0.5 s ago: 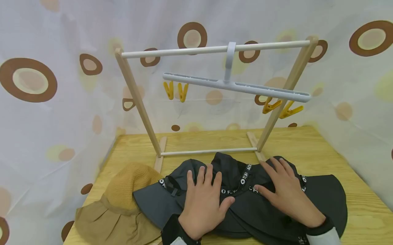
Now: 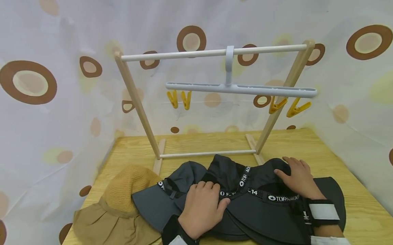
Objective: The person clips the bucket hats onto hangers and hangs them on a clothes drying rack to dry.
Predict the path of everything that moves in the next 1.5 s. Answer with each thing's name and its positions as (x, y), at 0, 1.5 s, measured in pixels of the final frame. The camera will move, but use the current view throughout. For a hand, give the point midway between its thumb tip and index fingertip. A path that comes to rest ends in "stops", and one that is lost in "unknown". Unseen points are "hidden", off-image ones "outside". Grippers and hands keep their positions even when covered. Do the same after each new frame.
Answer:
left hand: (227, 191) (257, 179)

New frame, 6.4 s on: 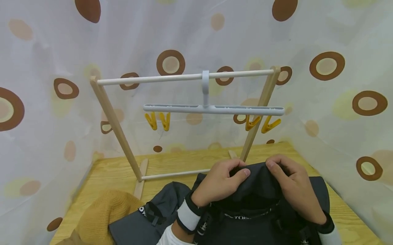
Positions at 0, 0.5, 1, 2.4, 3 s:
black bucket hat with lettered band: (253, 211) (251, 211) (246, 210) (236, 201) (238, 186)
left hand: (252, 171) (249, 172) (240, 169) (230, 172) (237, 148)
right hand: (267, 162) (262, 161) (257, 160) (264, 115) (269, 121)

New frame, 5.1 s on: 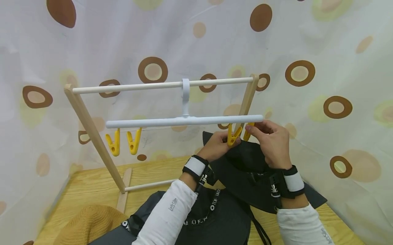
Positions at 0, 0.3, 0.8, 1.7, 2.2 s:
left hand: (243, 139) (244, 138) (243, 135) (243, 136) (222, 140)

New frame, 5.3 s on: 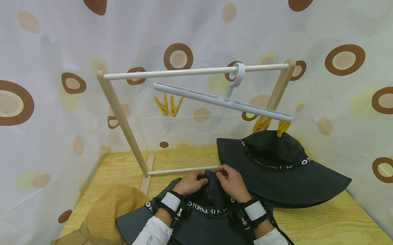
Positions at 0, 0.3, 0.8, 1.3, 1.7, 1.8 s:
black bucket hat with lettered band: (212, 211) (212, 211) (213, 212) (211, 214) (203, 214) (199, 215)
left hand: (212, 178) (213, 179) (221, 173) (222, 175) (214, 181) (212, 181)

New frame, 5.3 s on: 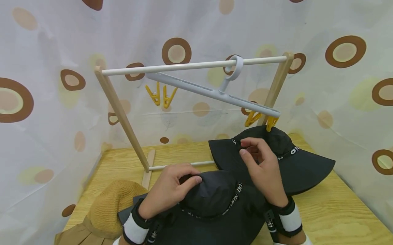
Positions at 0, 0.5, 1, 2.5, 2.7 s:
right hand: (244, 145) (257, 126) (254, 121) (258, 118) unknown

